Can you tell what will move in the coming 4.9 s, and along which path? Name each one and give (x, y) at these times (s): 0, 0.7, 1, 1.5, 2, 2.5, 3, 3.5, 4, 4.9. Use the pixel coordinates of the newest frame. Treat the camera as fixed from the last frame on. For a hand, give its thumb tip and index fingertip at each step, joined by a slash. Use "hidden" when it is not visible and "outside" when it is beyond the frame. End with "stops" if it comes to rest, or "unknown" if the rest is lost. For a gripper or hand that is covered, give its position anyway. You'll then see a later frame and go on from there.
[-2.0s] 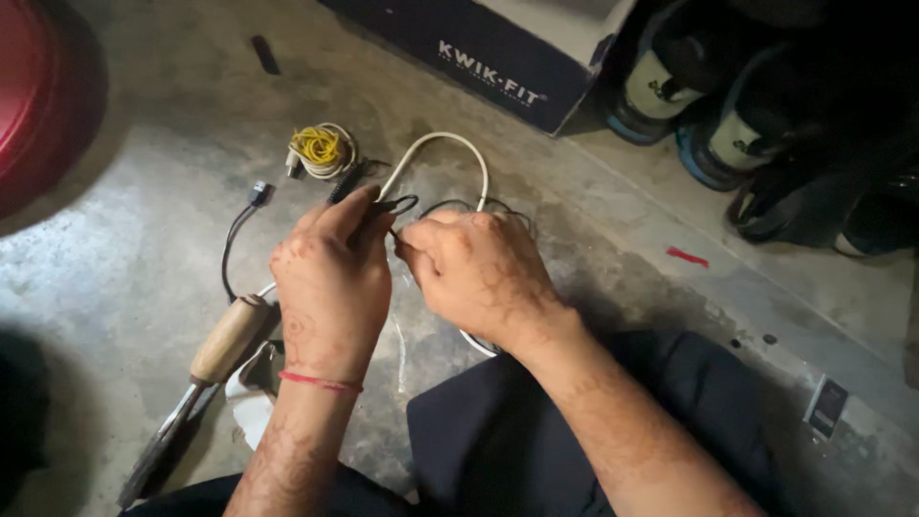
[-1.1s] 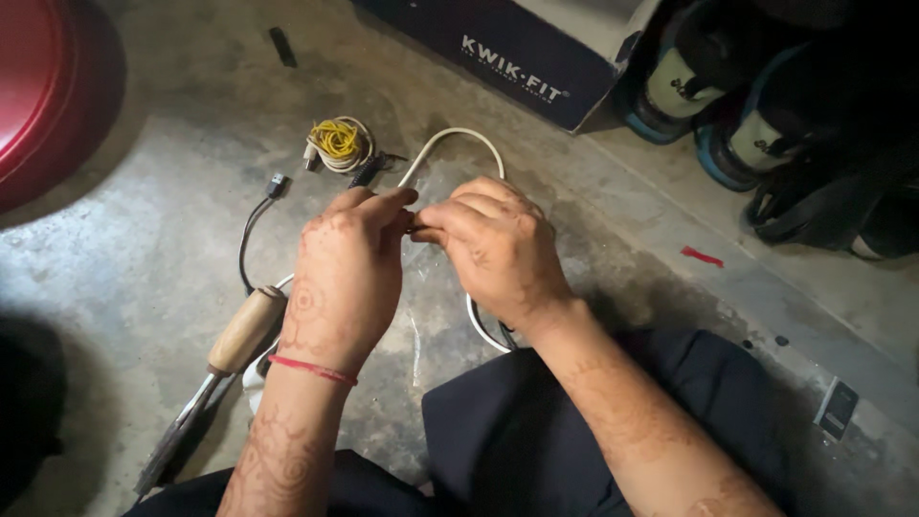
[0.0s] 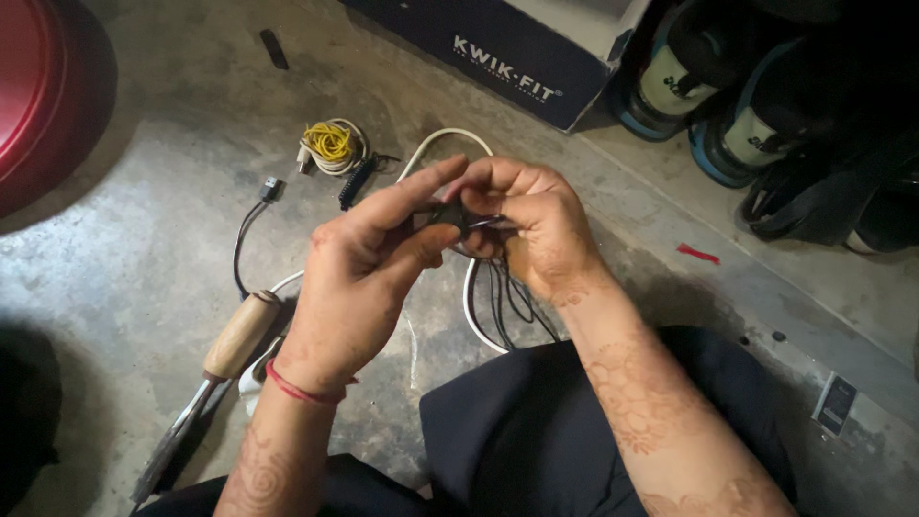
black USB cable: (452, 215) (410, 189) (400, 196) (406, 214) (431, 213) (435, 220) (422, 230) (428, 228) (453, 234) (441, 195)
left hand: (452, 239)/(453, 163) (409, 201)/(402, 168) (396, 199)/(393, 175) (402, 211)/(410, 198) (428, 226)/(428, 204) (434, 231)/(428, 204) (430, 241)/(419, 222) (426, 244)/(427, 216) (444, 253)/(447, 222) (440, 210)/(433, 179)
right hand: (476, 192)/(459, 191) (425, 212)/(408, 227) (428, 241)/(420, 235) (435, 223)/(422, 212) (451, 202)/(445, 191) (452, 204)/(447, 193) (443, 217)/(435, 210) (450, 219)/(445, 204) (473, 212)/(469, 203) (454, 206)/(441, 216)

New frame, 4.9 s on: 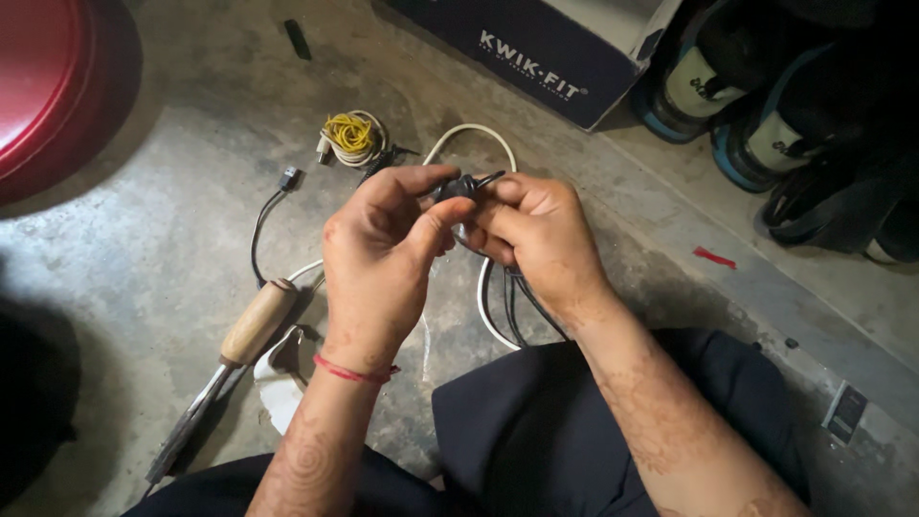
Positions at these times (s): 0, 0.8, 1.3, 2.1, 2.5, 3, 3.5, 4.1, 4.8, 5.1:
black USB cable: (461, 188) (469, 202) (452, 199) (451, 215) (454, 217) (454, 211) (458, 191) (451, 182) (447, 186) (437, 200)
left hand: (460, 203)/(453, 172) (455, 193)/(444, 173) (442, 185)/(427, 170) (442, 190)/(433, 178) (441, 193)/(435, 193) (443, 201)/(439, 192) (402, 171)/(416, 190) (444, 188)/(438, 187) (466, 211)/(431, 197) (462, 214)/(427, 190)
right hand: (472, 200)/(459, 209) (459, 230)/(459, 221) (454, 217)/(457, 203) (468, 202)/(461, 191) (463, 207)/(457, 196) (464, 209)/(460, 200) (475, 190)/(474, 176) (465, 192)/(463, 182) (465, 194)/(464, 188) (458, 204)/(455, 195)

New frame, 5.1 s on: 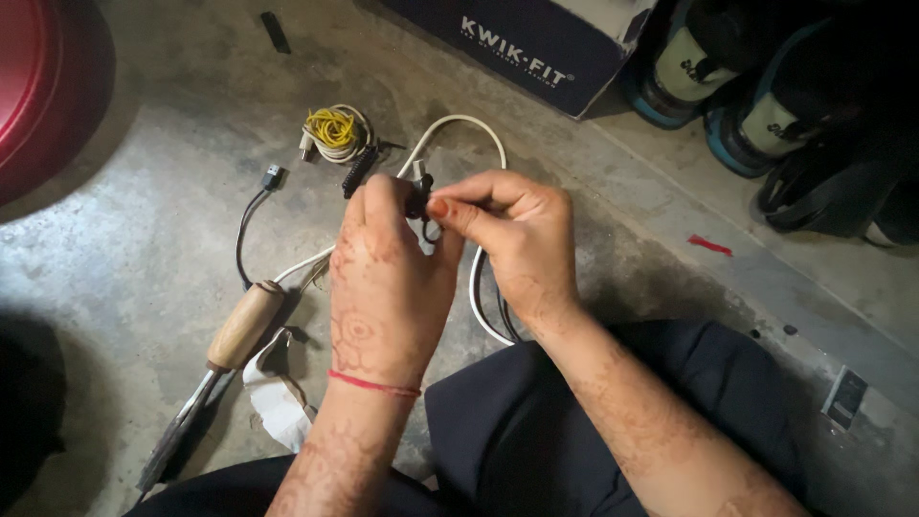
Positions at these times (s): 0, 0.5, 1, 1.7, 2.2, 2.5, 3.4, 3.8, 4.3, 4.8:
black USB cable: (421, 201) (435, 179) (438, 178) (452, 200) (453, 191) (461, 179) (459, 194) (458, 197) (463, 209) (479, 213)
left hand: (447, 215)/(410, 191) (437, 212)/(438, 175) (433, 197)/(453, 167) (424, 205)/(441, 245) (423, 194)/(456, 227) (431, 194)/(414, 156) (441, 223)/(437, 192) (435, 220)/(445, 194) (450, 232)/(453, 229) (463, 237)/(483, 236)
right hand: (443, 205)/(440, 196) (452, 191)/(454, 185) (471, 189)/(467, 178) (459, 227)/(429, 187) (458, 216)/(444, 193) (470, 195)/(463, 166) (471, 211)/(472, 194) (476, 209)/(482, 198) (484, 221)/(487, 203) (495, 220)/(465, 195)

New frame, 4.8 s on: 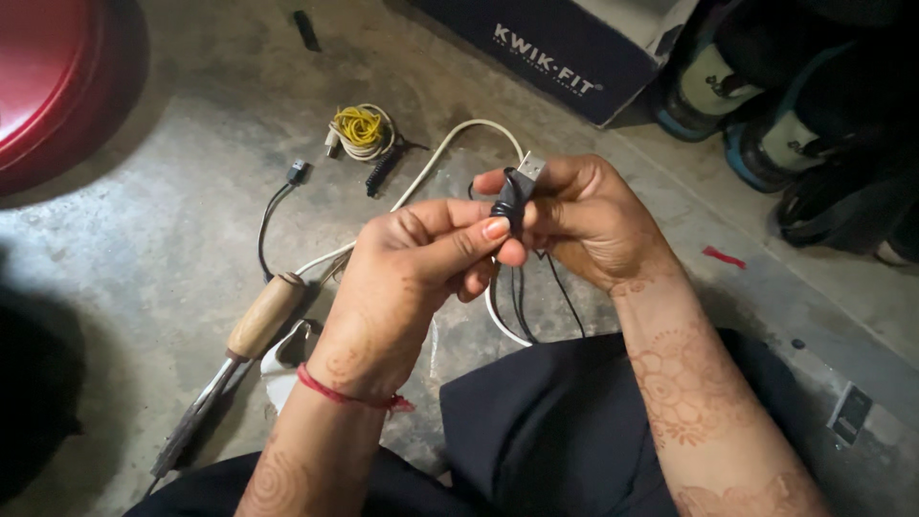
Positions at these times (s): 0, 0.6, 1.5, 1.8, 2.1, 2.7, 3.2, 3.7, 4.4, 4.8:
black USB cable: (511, 201) (511, 185) (463, 201) (476, 211) (494, 222) (476, 185) (461, 191) (464, 194) (444, 189) (451, 190)
left hand: (496, 223)/(516, 224) (488, 208)/(509, 216) (462, 191)/(446, 182) (471, 195)/(463, 191) (477, 204)/(485, 198) (490, 204)/(465, 172) (463, 185)/(452, 174) (457, 176)/(443, 173) (430, 164)/(421, 156) (440, 173)/(430, 165)
right hand: (526, 210)/(496, 183) (513, 205)/(493, 183) (465, 207)/(465, 206) (487, 209)/(485, 209) (517, 211)/(500, 209) (493, 190)/(490, 193) (476, 212)/(465, 190) (460, 222)/(485, 216) (448, 239)/(463, 219) (465, 217)/(472, 217)

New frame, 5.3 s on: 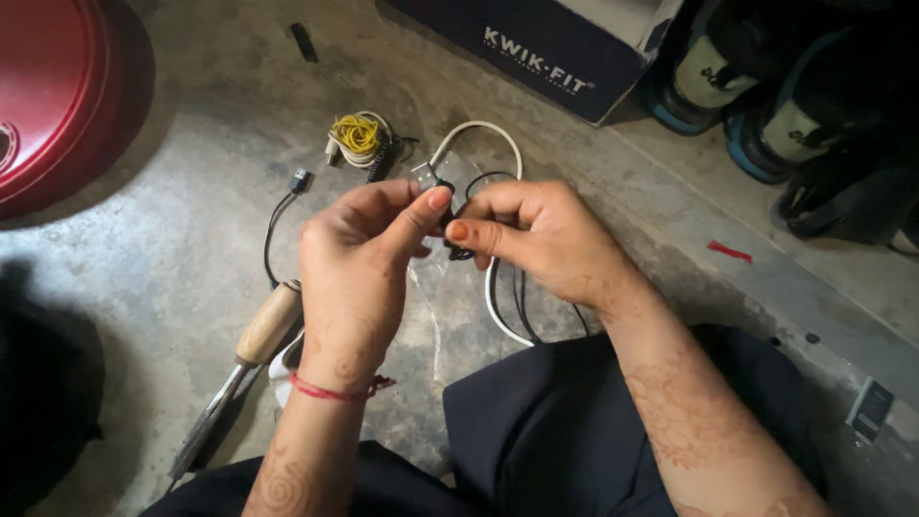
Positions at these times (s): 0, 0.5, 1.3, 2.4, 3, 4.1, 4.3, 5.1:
black USB cable: (451, 227) (470, 234) (433, 190) (448, 195) (463, 209) (458, 198) (460, 190) (464, 200)
left hand: (439, 197)/(432, 193) (465, 244)/(464, 207) (418, 189)/(398, 171) (432, 195)/(421, 180) (462, 216)/(452, 204) (452, 209)/(434, 194) (441, 201)/(424, 183) (449, 209)/(431, 199)
right hand: (456, 235)/(460, 247) (486, 220)/(480, 236) (448, 248)/(450, 250) (474, 211)/(460, 190) (482, 224)/(456, 188) (484, 208)/(462, 169) (491, 204)/(475, 159) (495, 195)/(477, 173)

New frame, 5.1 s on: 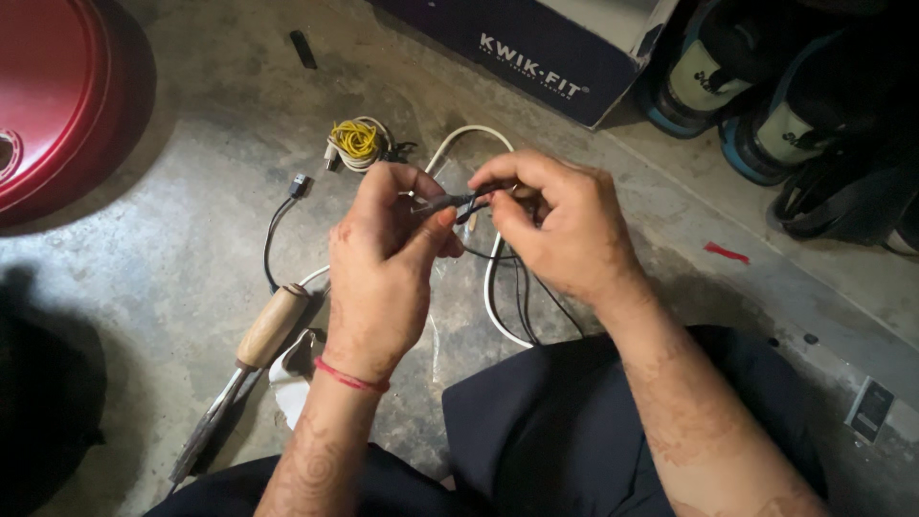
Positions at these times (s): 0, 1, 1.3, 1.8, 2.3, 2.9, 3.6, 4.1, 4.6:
black USB cable: (462, 201) (487, 208) (480, 211) (468, 205) (447, 190) (460, 195) (491, 222) (454, 193) (438, 192)
left hand: (448, 210)/(431, 200) (479, 236)/(488, 157) (477, 225)/(481, 188) (462, 210)/(456, 196) (442, 190)/(427, 180) (446, 197)/(440, 189) (481, 233)/(485, 210) (447, 202)/(447, 185) (432, 193)/(429, 174)
right hand: (494, 196)/(476, 175) (506, 198)/(491, 191) (497, 206)/(480, 198) (492, 210)/(483, 192) (467, 242)/(474, 230) (476, 210)/(463, 174) (507, 205)/(498, 203) (470, 225)/(463, 209) (455, 221)/(456, 210)

